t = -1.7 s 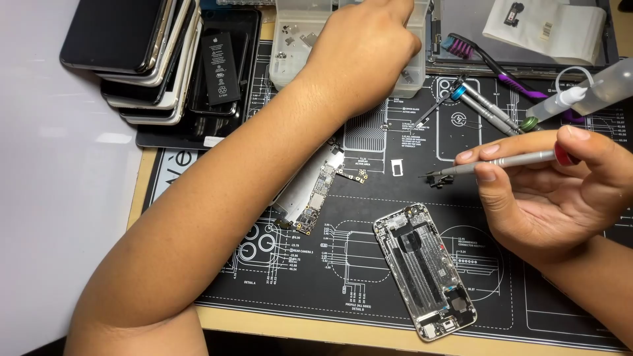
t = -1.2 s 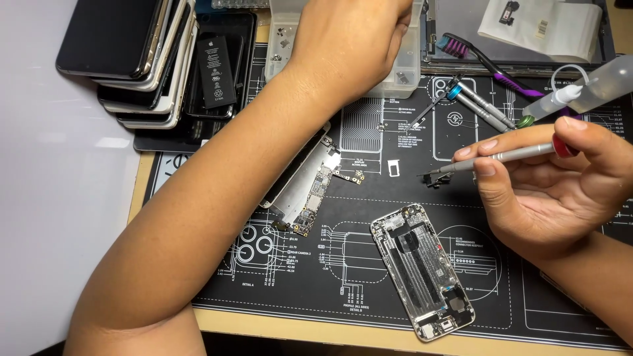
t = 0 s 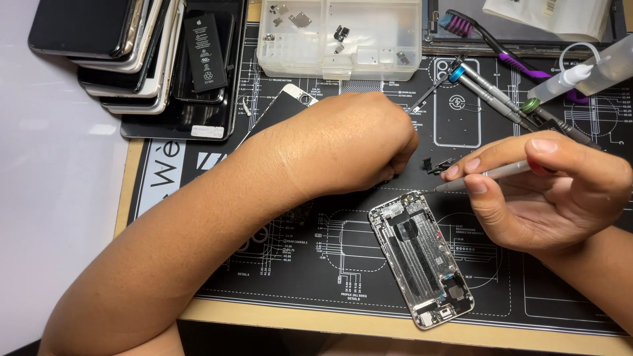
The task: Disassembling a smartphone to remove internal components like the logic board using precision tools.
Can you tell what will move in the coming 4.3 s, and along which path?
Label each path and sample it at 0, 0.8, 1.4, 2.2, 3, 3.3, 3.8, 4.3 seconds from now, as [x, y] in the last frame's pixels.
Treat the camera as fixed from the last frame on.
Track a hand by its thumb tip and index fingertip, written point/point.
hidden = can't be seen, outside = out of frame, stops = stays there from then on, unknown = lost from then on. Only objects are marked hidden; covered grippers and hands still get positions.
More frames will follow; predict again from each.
red-capped precision screwdriver: [492, 175] [494, 174] [492, 174] [492, 174] [488, 173] [452, 159] [445, 151] [451, 148]
left hand: [383, 161]/[384, 174] [386, 189]/[391, 194] [405, 191]/[388, 192] [379, 189]/[390, 198] [384, 168]/[369, 177] [345, 180]/[356, 185] [351, 187]/[367, 178] [353, 179]/[370, 176]
right hand: [476, 170]/[544, 140] [483, 168]/[554, 143] [484, 170]/[550, 146] [483, 170]/[549, 147] [481, 169]/[552, 144] [443, 167]/[483, 133] [436, 160]/[476, 121] [445, 150]/[489, 111]

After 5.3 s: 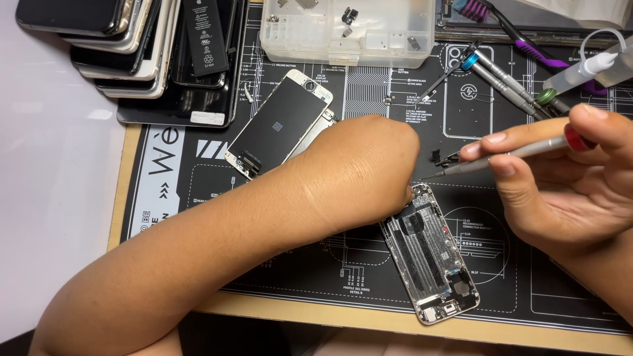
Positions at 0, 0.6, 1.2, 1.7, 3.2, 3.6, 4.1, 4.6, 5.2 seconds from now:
red-capped precision screwdriver: [504, 156] [492, 183] [483, 183] [478, 182] [446, 196] [441, 201] [445, 195] [445, 195] [452, 196]
left hand: [405, 190]/[387, 183] [382, 182]/[390, 189] [400, 187]/[394, 188] [385, 181]/[391, 188] [385, 176]/[392, 186] [390, 176]/[393, 187] [409, 184]/[393, 184] [386, 176]/[389, 187] [389, 182]/[391, 190]
right hand: [501, 159]/[582, 115] [478, 183]/[525, 147] [465, 193]/[512, 155] [456, 192]/[503, 161] [445, 205]/[461, 193] [448, 207]/[458, 202] [437, 204]/[466, 191] [446, 201]/[463, 188] [441, 213]/[472, 191]

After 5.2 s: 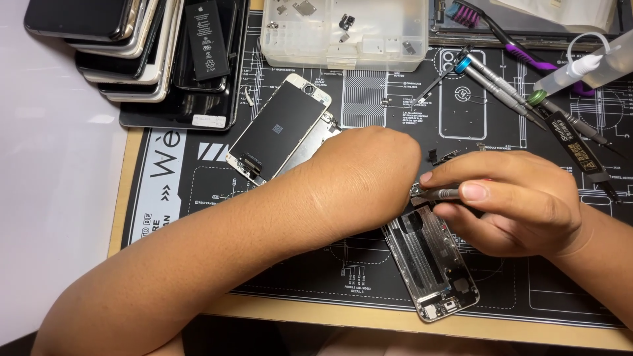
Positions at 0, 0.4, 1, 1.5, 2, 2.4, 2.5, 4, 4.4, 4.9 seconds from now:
left hand: [388, 183]/[390, 191] [377, 178]/[373, 193] [392, 184]/[388, 187] [387, 185]/[384, 188] [388, 185]/[383, 191] [389, 183]/[381, 188] [385, 182]/[379, 188] [387, 182]/[386, 194] [331, 173]/[343, 160] [308, 173]/[318, 172]
right hand: [440, 212]/[469, 188] [441, 203]/[470, 186] [445, 202]/[465, 189] [437, 197]/[455, 183] [441, 199]/[458, 185] [442, 202]/[456, 184] [438, 203]/[459, 179] [444, 201]/[464, 185] [448, 204]/[469, 194] [449, 203]/[474, 189]

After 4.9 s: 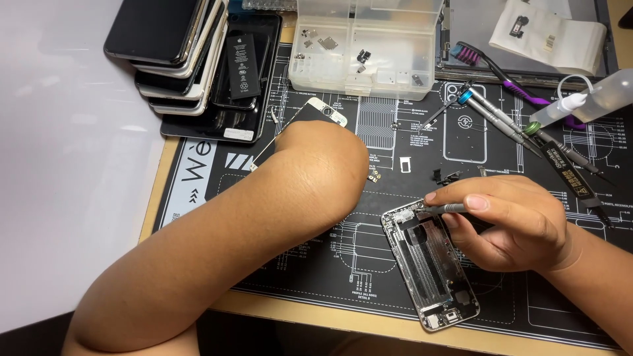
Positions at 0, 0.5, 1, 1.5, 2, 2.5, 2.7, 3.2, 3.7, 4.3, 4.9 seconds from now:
red-capped precision screwdriver: [453, 208] [480, 200] [540, 172] [534, 161] [541, 171] [549, 183] stops
phone logic board: [373, 175] [377, 179] [407, 213] [487, 155] [498, 122] [475, 209] [462, 226] stops
left hand: [323, 186]/[331, 186] [357, 193]/[336, 186] [379, 212]/[368, 222] [473, 174]/[466, 175] [496, 155]/[486, 155] [405, 265]/[399, 217] [410, 266]/[396, 219] [416, 269]/[391, 231] [399, 276]/[387, 223] [408, 276]/[388, 235] [401, 287]/[400, 272]
right hand: [451, 216]/[472, 202] [465, 212]/[516, 194] [544, 190]/[546, 168] [538, 155]/[542, 155] [485, 168]/[500, 123] [484, 239]/[486, 204] [476, 257]/[475, 216] [471, 264]/[470, 218] [471, 261]/[476, 214] stops

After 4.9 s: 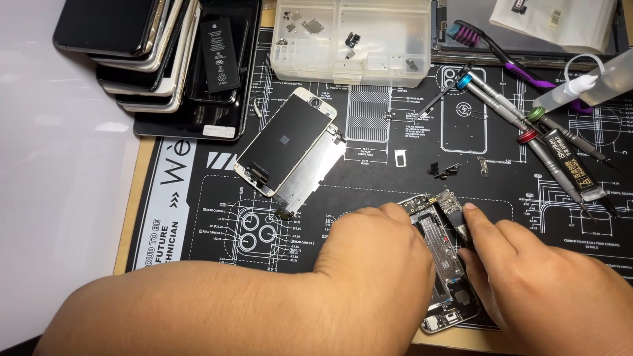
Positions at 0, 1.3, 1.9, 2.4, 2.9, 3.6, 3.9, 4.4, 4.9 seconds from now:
open phone rear housing: [438, 264] [435, 270] [432, 270] [427, 270] [424, 270] [419, 269] [416, 270] [421, 267] [427, 279]
phone logic board: [456, 217] [479, 202] [456, 215] [446, 220] [442, 223] [432, 236] [430, 241] [439, 246] [447, 262]
left hand: [398, 286]/[396, 268] [389, 229]/[405, 238] [381, 231]/[397, 249] [372, 237]/[394, 242] [370, 228]/[393, 237] [369, 229]/[393, 236] [374, 221]/[396, 229] [375, 226]/[398, 228] [411, 254]/[433, 243]
right hand: [470, 254]/[474, 203] [490, 232]/[497, 189] [472, 247]/[475, 205] [459, 254]/[463, 207] [453, 249]/[462, 208] [441, 260]/[447, 222] [434, 267]/[440, 222] [424, 274]/[464, 239] [407, 315]/[481, 278]

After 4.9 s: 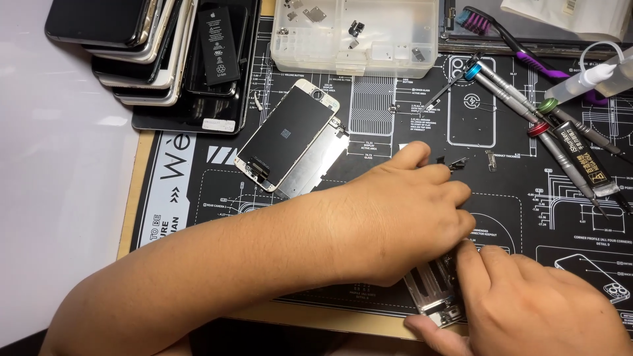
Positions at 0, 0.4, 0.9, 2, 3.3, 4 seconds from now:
open phone rear housing: [429, 277] [436, 254] [437, 260] stops
left hand: [413, 251]/[437, 239] [412, 231]/[417, 212] [431, 213]/[428, 222] [419, 212]/[416, 237] [422, 213]/[416, 236] [425, 217]/[420, 237]
right hand: [409, 311]/[485, 275] [453, 277]/[489, 232] [470, 237]/[491, 239] [473, 246]/[498, 266] [458, 338]/[462, 238] [491, 263]/[462, 234]

